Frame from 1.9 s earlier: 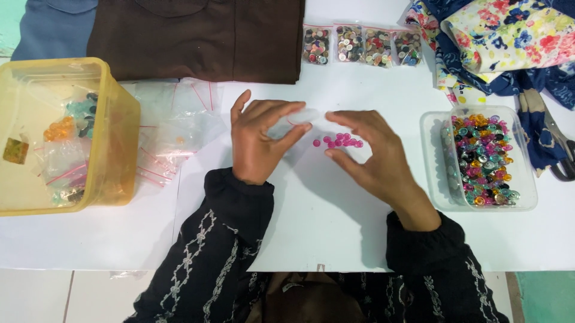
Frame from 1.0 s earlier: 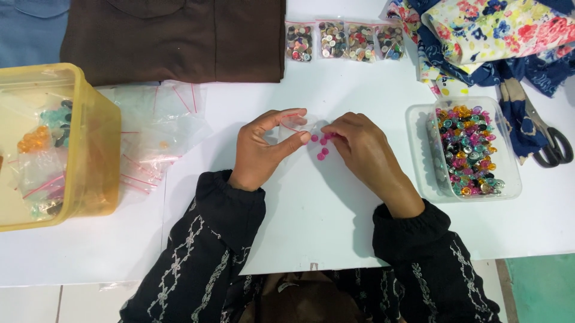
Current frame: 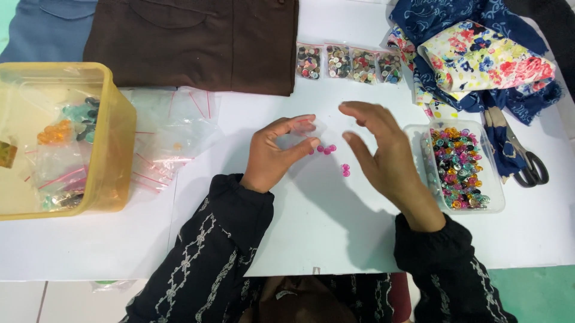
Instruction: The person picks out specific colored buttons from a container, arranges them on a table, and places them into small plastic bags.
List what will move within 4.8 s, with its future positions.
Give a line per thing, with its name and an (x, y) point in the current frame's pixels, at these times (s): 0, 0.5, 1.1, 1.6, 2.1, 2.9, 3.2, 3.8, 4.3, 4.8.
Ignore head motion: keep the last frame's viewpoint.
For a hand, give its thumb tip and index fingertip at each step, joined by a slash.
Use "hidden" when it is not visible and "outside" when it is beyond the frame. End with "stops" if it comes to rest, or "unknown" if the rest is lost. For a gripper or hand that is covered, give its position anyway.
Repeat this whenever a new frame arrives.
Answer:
small clear zip bag: (299, 137) (305, 133) (306, 137) (304, 135) (303, 138) (304, 142) (303, 137) (302, 136) (317, 155) (319, 156)
bunch of pink buttons: (329, 153) (314, 151) hidden hidden (325, 142) (317, 142) (317, 143) (298, 155) (316, 159) (313, 169)
left hand: (322, 144)/(315, 121) (320, 139)/(311, 118) (321, 141)/(313, 119) (322, 144)/(314, 122) (322, 144)/(315, 124) (326, 153)/(321, 133) (324, 143)/(317, 125) (316, 135)/(311, 120) (337, 165)/(335, 150) (322, 142)/(338, 143)
right hand: (348, 133)/(341, 107) (304, 158)/(307, 126) (329, 151)/(319, 150) (332, 143)/(326, 141) (334, 144)/(326, 139) (321, 133)/(310, 131) (339, 123)/(328, 114) (333, 155)/(328, 158) (333, 146)/(329, 141) (333, 143)/(326, 126)

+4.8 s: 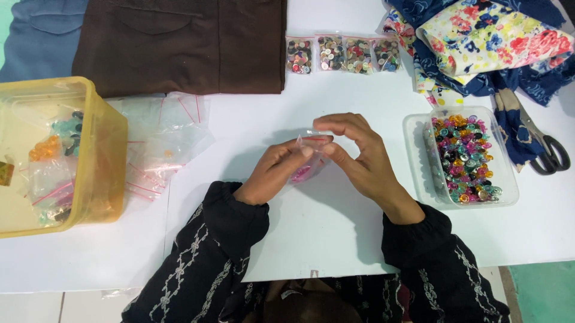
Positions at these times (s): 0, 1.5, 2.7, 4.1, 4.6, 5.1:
small clear zip bag: (310, 157) (315, 147) (309, 142) (303, 142) (313, 139) (307, 123)
bunch of pink buttons: (303, 172) (322, 158) (308, 149) (305, 148) (313, 153) (310, 140)
left hand: (312, 143)/(330, 142) (322, 150)/(319, 136) (300, 132)/(302, 132) (279, 122)/(272, 86) (309, 141)/(312, 137) (307, 144)/(303, 128)
right hand: (323, 143)/(315, 125) (325, 136)/(323, 135) (326, 134)/(324, 135) (320, 140)/(318, 134) (330, 130)/(327, 122) (309, 152)/(311, 144)

